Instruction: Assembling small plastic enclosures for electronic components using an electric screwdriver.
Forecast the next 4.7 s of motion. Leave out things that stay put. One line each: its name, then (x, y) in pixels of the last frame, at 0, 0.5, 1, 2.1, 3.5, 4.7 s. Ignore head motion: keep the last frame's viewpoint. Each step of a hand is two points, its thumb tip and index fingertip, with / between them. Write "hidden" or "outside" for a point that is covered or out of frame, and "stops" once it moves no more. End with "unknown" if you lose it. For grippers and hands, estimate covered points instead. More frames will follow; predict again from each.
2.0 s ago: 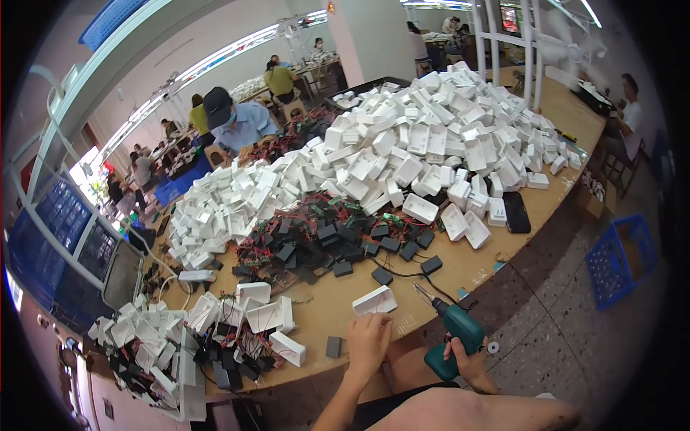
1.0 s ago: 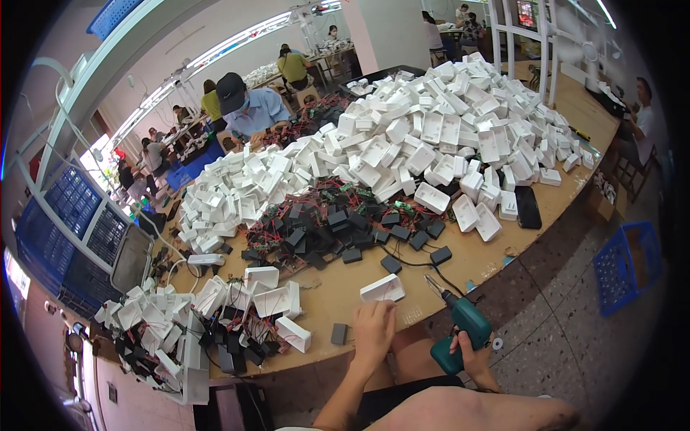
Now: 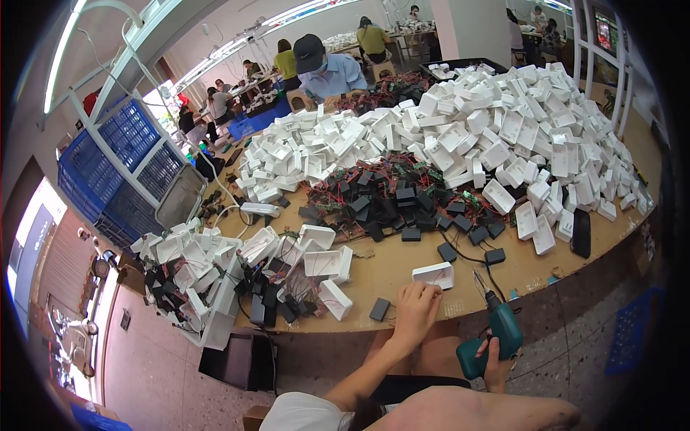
green soldering gun: (503, 328) (504, 332) (514, 347) (524, 364) (530, 354) (479, 305)
white plastic enclosure: (433, 277) (433, 278) (424, 279) (445, 315) (458, 308) (436, 259)
left hand: (438, 297)/(437, 293) (439, 291)/(436, 287) (439, 300)/(436, 295) (442, 326)/(440, 322) (450, 315)/(447, 310) (432, 267)/(431, 263)
right hand: (492, 336)/(490, 332) (493, 341)/(491, 336) (500, 359)/(500, 352) (512, 379)/(509, 373) (520, 366)/(518, 360) (466, 312)/(469, 309)

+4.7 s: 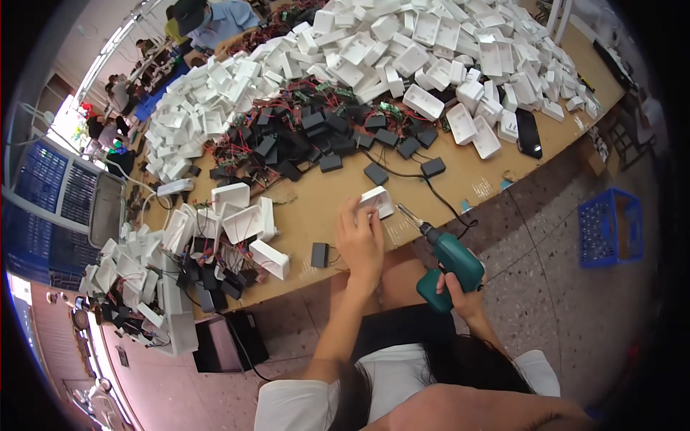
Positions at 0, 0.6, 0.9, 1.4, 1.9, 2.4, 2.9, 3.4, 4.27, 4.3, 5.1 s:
green soldering gun: (457, 259) (398, 224) (397, 218) (395, 215) (394, 213) (395, 214) (396, 218) (403, 219) (493, 278) (495, 280) (543, 255)
white plastic enclosure: (375, 204) (349, 190) (349, 185) (351, 182) (350, 180) (353, 180) (354, 180) (357, 180) (363, 220) (361, 223) (169, 222)
left hand: (373, 216)/(370, 212) (347, 197)/(343, 195) (347, 192)/(343, 189) (348, 189)/(345, 186) (347, 187)/(344, 184) (349, 188)/(346, 184) (350, 188)/(346, 184) (353, 188)/(349, 185) (366, 228)/(349, 214) (367, 233)/(345, 215) (174, 221)/(138, 222)
right hand: (442, 274)/(444, 267) (387, 237)/(391, 233) (386, 230)/(391, 226) (384, 228)/(391, 221) (383, 226)/(392, 222) (383, 228)/(392, 225) (384, 230)/(391, 225) (392, 232)/(397, 228) (477, 289)/(468, 276) (481, 292)/(472, 279) (530, 269)/(518, 255)

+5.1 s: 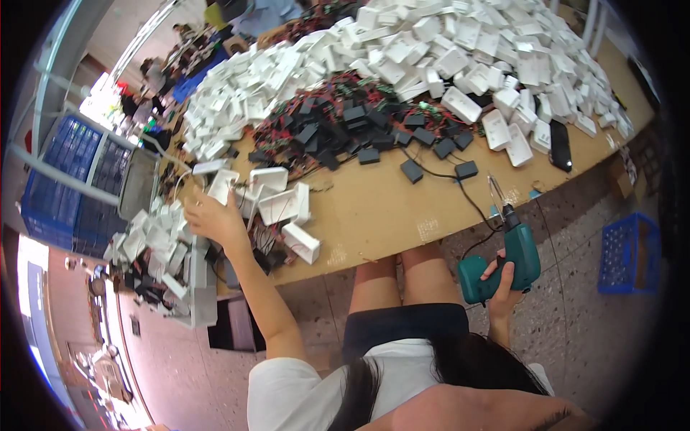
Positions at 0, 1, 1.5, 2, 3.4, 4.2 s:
green soldering gun: (521, 253) (582, 235) (574, 247) (591, 255) (594, 267) (601, 292)
white plastic enclosure: (460, 105) (495, 147) (402, 214) stops
left hand: (227, 188)/(198, 184) (488, 132)/(496, 125) (470, 135)/(471, 123) (475, 110)/(471, 104) (480, 131)/(470, 131) (454, 206)/(458, 203)
right hand: (507, 262)/(499, 252) (576, 238)/(568, 231) (566, 252)/(557, 246) (584, 260)/(575, 252) (587, 274)/(578, 267) (595, 299)/(584, 291)

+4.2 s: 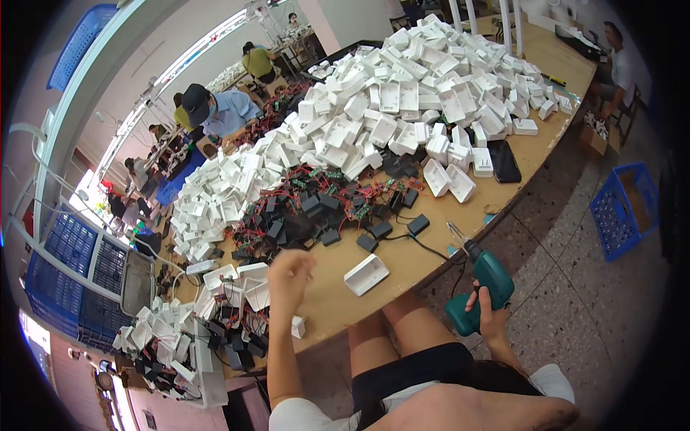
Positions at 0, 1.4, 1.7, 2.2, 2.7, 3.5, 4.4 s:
green soldering gun: (493, 278) (433, 291) (401, 278) (393, 271) (392, 273) (377, 262) (363, 257)
white plastic enclosure: (367, 275) (367, 275) (367, 275) (367, 275) (330, 252) (339, 246) (337, 244)
black module with wired circuit board: hidden (301, 312) (309, 304) (320, 303) stops
left hand: (308, 262)/(310, 260) (323, 310)/(325, 307) (327, 285)/(325, 283) (334, 269)/(331, 268) (334, 264)/(332, 263) (338, 252)/(335, 248) (334, 249)/(332, 246)
right hand: (482, 287)/(474, 285) (421, 301)/(417, 297) (392, 286)/(389, 282) (383, 279)/(382, 275) (383, 281)/(384, 277) (370, 272)/(373, 269) (360, 264)/(360, 259)

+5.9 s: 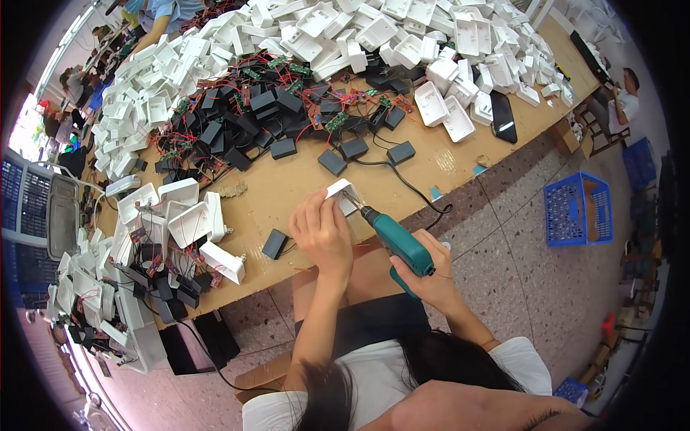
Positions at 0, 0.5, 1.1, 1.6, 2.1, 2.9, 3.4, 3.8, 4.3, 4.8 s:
green soldering gun: (403, 242) (407, 247) (413, 251) (446, 262) (546, 273) (483, 261) (474, 260) (451, 263) (423, 252) (419, 252)
white plastic enclosure: (342, 197) (343, 201) (349, 201) (357, 202) (440, 219) (368, 222) (358, 217) (361, 213) stops
left hand: (333, 204)/(330, 198) (335, 206)/(333, 202) (339, 208)/(337, 203) (347, 209)/(345, 203) (445, 226)/(442, 221) (384, 264)/(388, 259) (371, 239)/(370, 239) (361, 223)/(359, 217) (353, 220)/(352, 211) (349, 221)/(349, 211)
right hand: (391, 260)/(402, 248) (395, 263)/(406, 254) (404, 267)/(408, 254) (428, 276)/(432, 266) (535, 284)/(538, 273) (473, 270)/(463, 259) (463, 271)/(451, 257) (439, 277)/(439, 266) (412, 269)/(418, 255) (407, 269)/(415, 258)

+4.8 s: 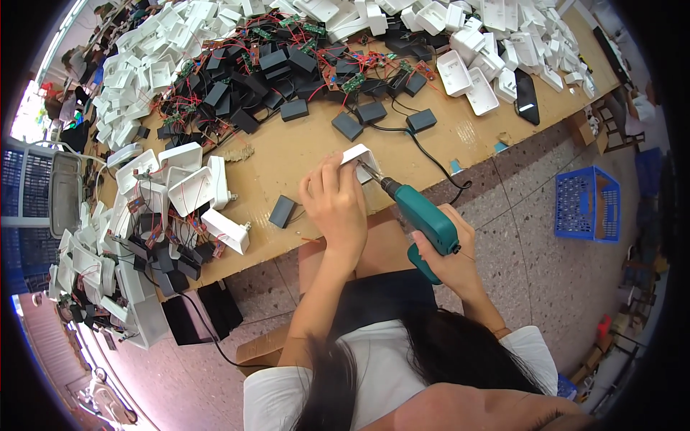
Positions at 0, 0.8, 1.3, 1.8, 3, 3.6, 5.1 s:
green soldering gun: (427, 217) (417, 224) (417, 226) (419, 228) (506, 295) (538, 285) (570, 262)
white plastic enclosure: (359, 164) (352, 167) (351, 170) (351, 171) (306, 228) (49, 260) (71, 255)
white plastic enclosure: (454, 73) (454, 73) (454, 73) (454, 73) (454, 73) (454, 73) (325, 169)
left hand: (349, 175)/(348, 164) (343, 178)/(341, 168) (342, 181)/(341, 171) (342, 181)/(340, 173) (322, 244)/(276, 216) (70, 247)/(52, 249) (361, 226)/(369, 206)
right hand: (411, 236)/(422, 224) (407, 237)/(417, 235) (406, 241)/(415, 238) (404, 247)/(417, 240) (489, 313)/(479, 289) (519, 305)/(505, 284) (560, 277)/(550, 253)

